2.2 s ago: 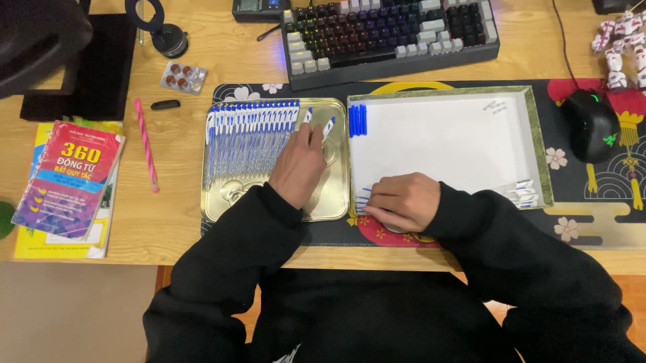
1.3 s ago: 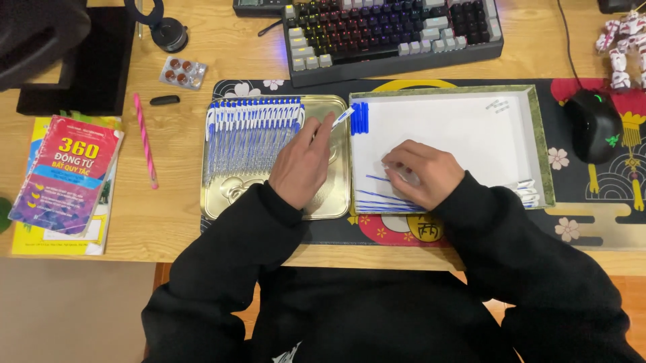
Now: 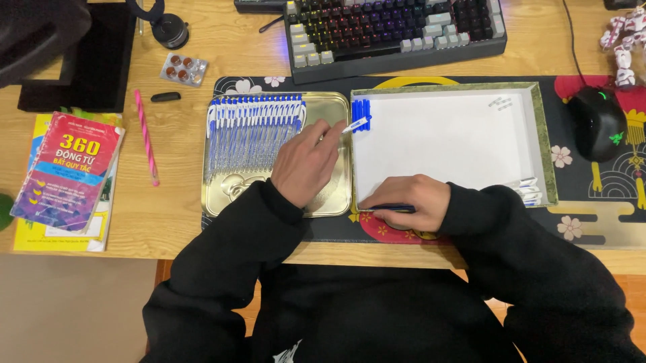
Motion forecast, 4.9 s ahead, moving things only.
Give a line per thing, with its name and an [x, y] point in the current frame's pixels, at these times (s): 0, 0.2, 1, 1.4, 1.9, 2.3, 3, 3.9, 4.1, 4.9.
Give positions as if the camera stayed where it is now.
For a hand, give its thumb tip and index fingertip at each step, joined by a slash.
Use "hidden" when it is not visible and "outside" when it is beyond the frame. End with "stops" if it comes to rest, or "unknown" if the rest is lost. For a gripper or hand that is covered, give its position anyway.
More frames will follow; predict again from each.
clear pen with white and blue clip: [349, 128] [355, 128] [375, 145] [374, 141] [379, 143] [389, 156] [381, 151] [371, 152] stops
blue pen plunger: hidden hidden hidden hidden hidden hidden [416, 136] [400, 152] [391, 151] [386, 150]
left hand: [332, 144]/[344, 127] [335, 143]/[349, 127] [361, 159]/[374, 139] [363, 158]/[375, 137] [365, 162]/[379, 140] [367, 171]/[389, 150] [360, 165]/[380, 143] stops
right hand: [373, 214]/[359, 209] [373, 213]/[359, 208] [370, 194]/[368, 191] [368, 193]/[367, 191] [390, 168]/[385, 183] [411, 138]/[400, 171] [432, 123]/[421, 143] [406, 144]/[411, 142] [393, 171]/[401, 155] [388, 171]/[391, 162]

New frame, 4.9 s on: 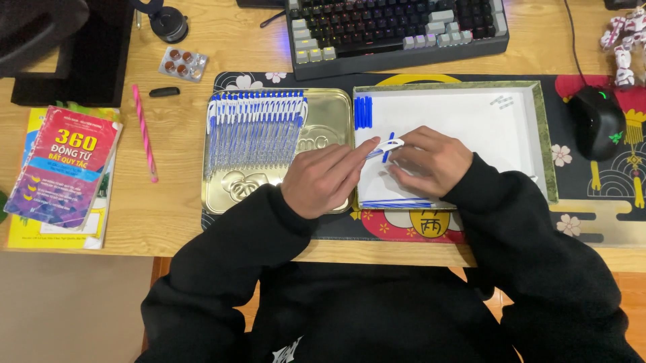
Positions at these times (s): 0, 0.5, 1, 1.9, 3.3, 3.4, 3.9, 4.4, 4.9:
clear pen with white and blue clip: [376, 151] [376, 152] [376, 151] [373, 151] [374, 153] [373, 152] [345, 125] stops
blue pen plunger: [389, 147] [387, 133] [390, 129] [379, 112] [373, 110] [373, 110] [371, 109] [372, 110] hidden
left hand: [360, 163]/[381, 141] [360, 163]/[381, 141] [360, 162]/[379, 142] [357, 160]/[375, 140] [359, 160]/[374, 146] [358, 159]/[373, 145] [331, 136]/[346, 120] stops
right hand: [391, 169]/[394, 160] [387, 170]/[388, 160] [404, 143]/[394, 127] [385, 136]/[388, 127] [388, 151]/[376, 115] [388, 149]/[381, 121] [380, 157]/[373, 137] [375, 160]/[365, 138] [376, 158]/[364, 132]

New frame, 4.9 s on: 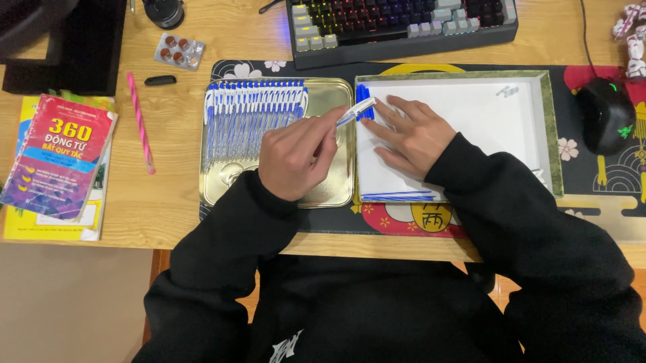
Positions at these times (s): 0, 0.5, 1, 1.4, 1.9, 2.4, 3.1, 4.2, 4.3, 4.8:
clear pen with white and blue clip: [347, 117] [348, 118] [349, 118] [350, 118] [349, 117] [349, 118] [351, 118] [357, 131] [358, 132] [355, 123]
left hand: [330, 128]/[346, 112] [334, 129]/[347, 113] [332, 129]/[348, 114] [334, 128]/[349, 115] [334, 127]/[347, 114] [335, 128]/[348, 113] [335, 127]/[348, 115] [345, 126]/[359, 127] [345, 127]/[356, 130] [337, 129]/[382, 117]
right hand: [378, 151]/[367, 124] [375, 156]/[362, 127] [374, 156]/[361, 126] [375, 155]/[365, 128] [376, 152]/[366, 123] [378, 150]/[368, 124] [381, 146]/[375, 125] [386, 140]/[378, 129] [385, 141]/[377, 131] [413, 112]/[405, 116]

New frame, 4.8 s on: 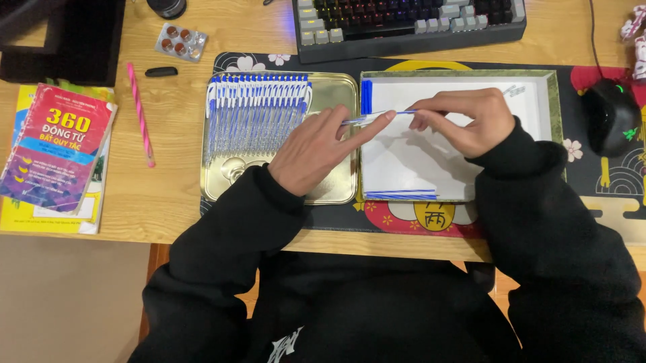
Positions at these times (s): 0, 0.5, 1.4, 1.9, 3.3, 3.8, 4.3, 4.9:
clear pen with white and blue clip: [361, 120] [352, 127] [348, 128] [349, 127] [366, 153] [362, 145] stops
thin blue ink refill: [404, 112] [431, 111] [393, 181] [394, 193] [400, 191] stops
small metal spring: hidden hidden hidden hidden [387, 157] [427, 124] [513, 89] [519, 89]
left hand: [343, 125]/[389, 113] [327, 128]/[378, 113] [339, 134]/[378, 115] [340, 135]/[377, 114] [365, 148]/[384, 150] [355, 142]/[379, 143] [347, 136]/[382, 134] [344, 136]/[379, 133]
right hand: [420, 109]/[412, 114] [476, 100]/[471, 106] [399, 187]/[393, 171] [393, 195]/[387, 189] [390, 160]/[384, 153] [433, 128]/[432, 121] [517, 89]/[522, 87] [541, 70]/[546, 83]

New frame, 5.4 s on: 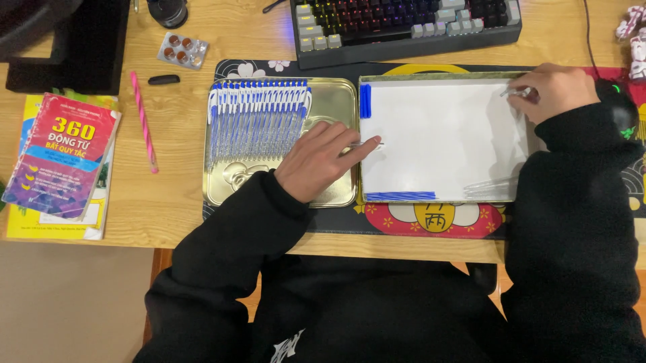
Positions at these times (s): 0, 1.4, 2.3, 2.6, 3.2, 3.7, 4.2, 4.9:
clear pen with white and blue clip: [357, 145] [362, 152] [507, 161] [530, 183] [533, 185] [548, 188] stops
left hand: [340, 139]/[376, 136] [347, 148]/[379, 140] [370, 162]/[394, 144] [365, 165]/[390, 152] [368, 165]/[384, 156] stops
right hand: [513, 96]/[514, 88] [486, 102]/[490, 99] [556, 163]/[537, 151] [567, 192]/[545, 179] [550, 198]/[532, 180] [537, 192]/[528, 170] [396, 164]/[394, 128] [374, 155]/[370, 114]

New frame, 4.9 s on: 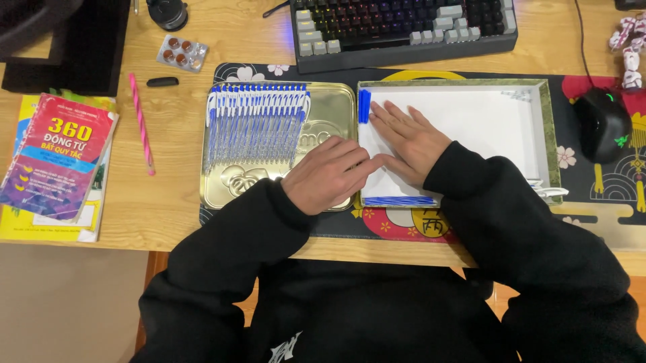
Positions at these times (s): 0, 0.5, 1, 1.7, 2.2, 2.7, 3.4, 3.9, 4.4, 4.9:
clear pen with white and blue clip: [303, 120] [303, 120] [303, 120] [315, 120] [355, 120] [374, 123] [377, 126] [393, 145] [384, 148] [372, 134]
blue pen plunger: hidden hidden hidden hidden hidden hidden hidden hidden [415, 142] [437, 119]
left hand: [367, 167]/[382, 159] [366, 166]/[381, 160] [357, 156]/[371, 144] [304, 134]/[299, 133] [343, 133]/[356, 115] [358, 145]/[374, 122] [359, 149]/[374, 126] [368, 161]/[389, 145] [365, 154]/[383, 140] [353, 149]/[361, 131]
right hand: [373, 158]/[370, 118] [373, 152]/[369, 113] [378, 150]/[374, 113] [396, 131]/[388, 126] [377, 168]/[365, 164] [369, 181]/[360, 179] [383, 167]/[370, 177] [414, 122]/[422, 162] [414, 126]/[428, 162] [459, 105]/[451, 129]

